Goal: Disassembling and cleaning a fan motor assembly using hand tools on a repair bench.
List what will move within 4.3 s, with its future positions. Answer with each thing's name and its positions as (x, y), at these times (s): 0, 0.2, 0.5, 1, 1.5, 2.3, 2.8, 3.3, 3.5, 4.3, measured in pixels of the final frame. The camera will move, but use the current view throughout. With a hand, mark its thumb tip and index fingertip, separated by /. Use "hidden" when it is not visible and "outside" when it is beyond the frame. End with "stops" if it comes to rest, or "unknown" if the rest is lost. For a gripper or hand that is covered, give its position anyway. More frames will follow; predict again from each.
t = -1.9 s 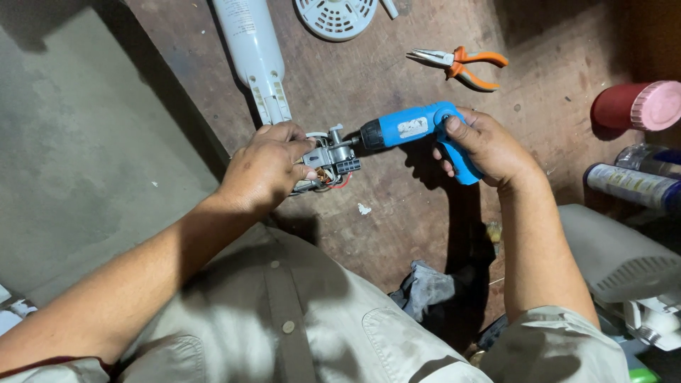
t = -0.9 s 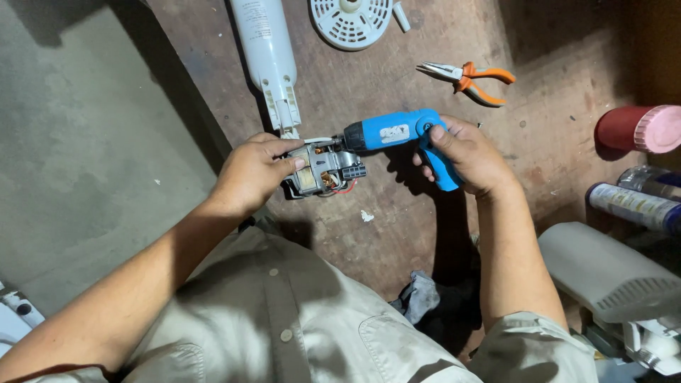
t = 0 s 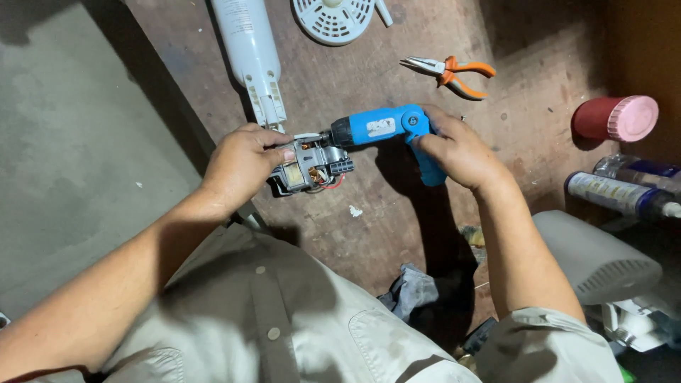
left hand: (290, 152)/(291, 142) (290, 152)/(290, 142) (293, 153)/(293, 143) (292, 151)/(294, 141) (293, 152)/(294, 142) (287, 153)/(291, 141) (286, 141)/(290, 132) (297, 141)/(290, 148) stops
right hand: (413, 139)/(407, 111) (418, 140)/(407, 114) (392, 144)/(393, 115) (393, 141)/(392, 107) (393, 140)/(392, 105) (394, 141)/(393, 108) stops

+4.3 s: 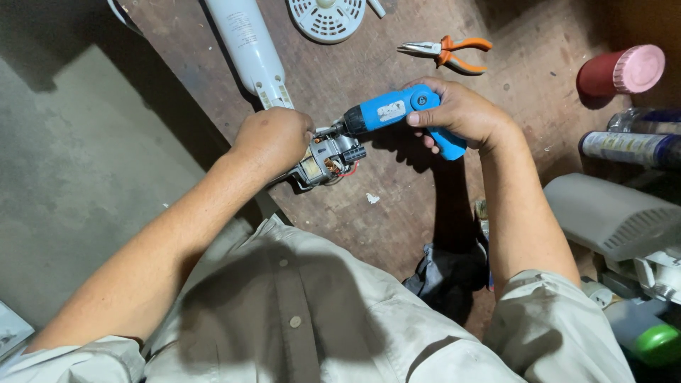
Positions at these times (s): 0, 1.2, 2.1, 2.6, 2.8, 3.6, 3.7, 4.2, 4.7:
blue cordless screwdriver: (400, 107) (433, 127) (431, 230) (428, 231) (429, 235) (431, 229) stops
fan motor assembly with white column: (321, 161) (317, 159) (320, 147) (320, 147) (320, 147) (320, 147) (320, 147) (324, 151) (321, 143)
left hand: (308, 133)/(306, 138) (317, 125)/(310, 124) outside (468, 82)/(461, 79) (459, 107)/(457, 108) (297, 90)/(302, 83) (288, 108)/(294, 100) (341, 156)/(329, 121) (335, 130)/(335, 114)
right hand: (405, 123)/(400, 95) (431, 148)/(438, 126) (408, 243)/(448, 258) (406, 245)/(441, 256) (406, 248)/(440, 257) (390, 242)/(423, 253) (351, 212)/(382, 213) (301, 146)/(329, 161) (301, 131)/(333, 165)

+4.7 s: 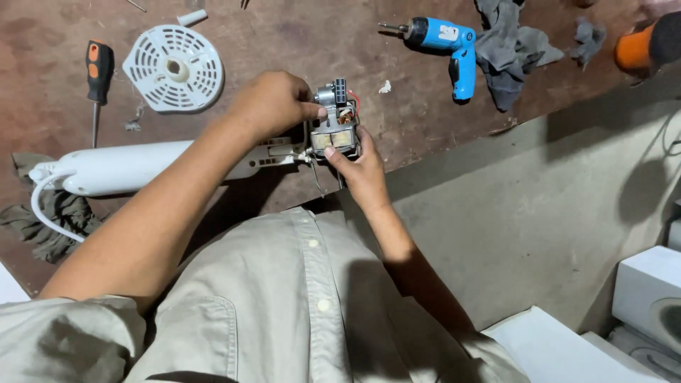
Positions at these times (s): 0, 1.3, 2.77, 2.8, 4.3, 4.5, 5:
fan motor assembly with white column: (333, 130) (336, 137) (331, 126) (330, 126) (323, 139) (323, 136) (327, 134)
left hand: (326, 112)/(307, 107) (331, 141)/(333, 105) (326, 110)/(328, 80) (326, 111)/(328, 80) (321, 134)/(321, 89) (322, 126)/(319, 88) (325, 119)/(319, 86)
right hand: (319, 145)/(353, 124) (325, 167)/(351, 129) (326, 148)/(351, 123) (327, 149)/(351, 124) (321, 156)/(337, 130) (321, 146)/(338, 127) (336, 185)/(333, 177)

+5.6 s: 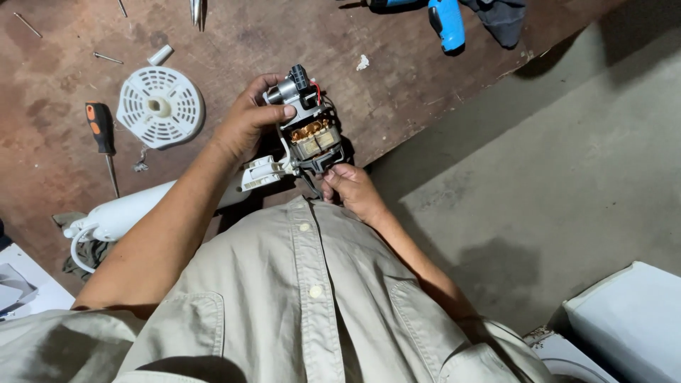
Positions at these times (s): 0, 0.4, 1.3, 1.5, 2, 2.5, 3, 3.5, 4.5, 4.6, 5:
fan motor assembly with white column: (311, 131) (308, 123) (273, 136) (274, 129) (290, 102) (297, 98) (288, 106) (291, 108) (281, 111) stops
left hand: (295, 110)/(285, 77) (288, 91)/(280, 73) (198, 125)/(209, 35) (221, 162)/(232, 91) (270, 176)/(272, 145) (280, 165)/(278, 138) (277, 172)/(271, 148) (276, 179)/(273, 154) (237, 73)/(219, 78) (249, 68)/(233, 73) (269, 83)/(243, 81)
right hand: (325, 171)/(325, 185) (326, 173)/(327, 189) (315, 185)/(320, 196) (317, 176)/(329, 193) (326, 147)/(319, 154) (327, 135)/(321, 142) (318, 141)/(322, 152) (326, 143)/(322, 151) (311, 122)/(316, 104) (288, 127)/(303, 103) (274, 132)/(302, 102)

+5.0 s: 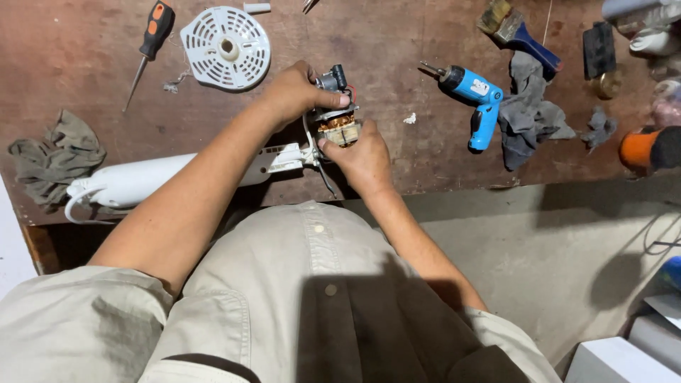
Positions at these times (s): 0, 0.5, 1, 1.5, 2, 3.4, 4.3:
fan motor assembly with white column: (337, 124) (338, 120) (336, 116) (337, 121) (336, 129) (327, 126) (324, 129)
left hand: (347, 104)/(320, 85) (353, 121)/(339, 96) (341, 122)/(329, 93) (340, 132)/(334, 103) (336, 140)/(338, 105) (303, 163)/(298, 135) (296, 164)/(293, 138)
right hand: (322, 141)/(355, 129) (323, 142)/(364, 127) (343, 136)/(345, 126) (341, 152)/(341, 144) (339, 164)/(341, 155) (349, 149)/(344, 162) (354, 140)/(362, 137)

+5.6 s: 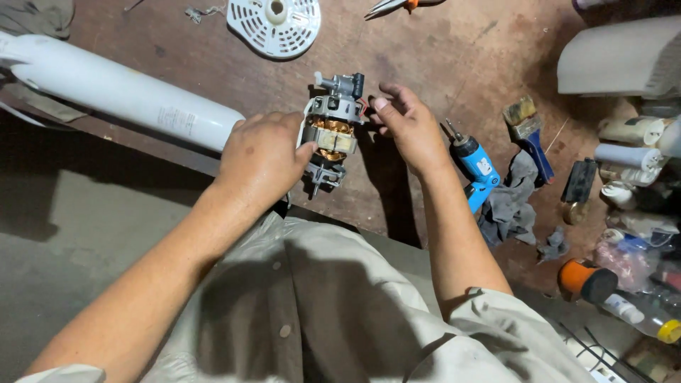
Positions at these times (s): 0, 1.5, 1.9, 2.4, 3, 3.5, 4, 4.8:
fan motor assembly with white column: (333, 134) (334, 144) (336, 167) (338, 151) (328, 155) (342, 156) (347, 152) (350, 144)
left hand: (311, 146)/(298, 119) (300, 173)/(261, 165) (262, 114)/(221, 111) (266, 78)/(230, 52) (312, 165)/(298, 154) (339, 172)/(320, 168) (342, 174)/(320, 173) (341, 184)/(317, 152)
right hand: (377, 102)/(382, 88) (346, 113)/(343, 94) (369, 143)/(366, 123) (384, 126)/(379, 111) (353, 181)/(320, 126) (371, 175)/(336, 132) (378, 168)/(342, 127) (383, 150)/(372, 86)

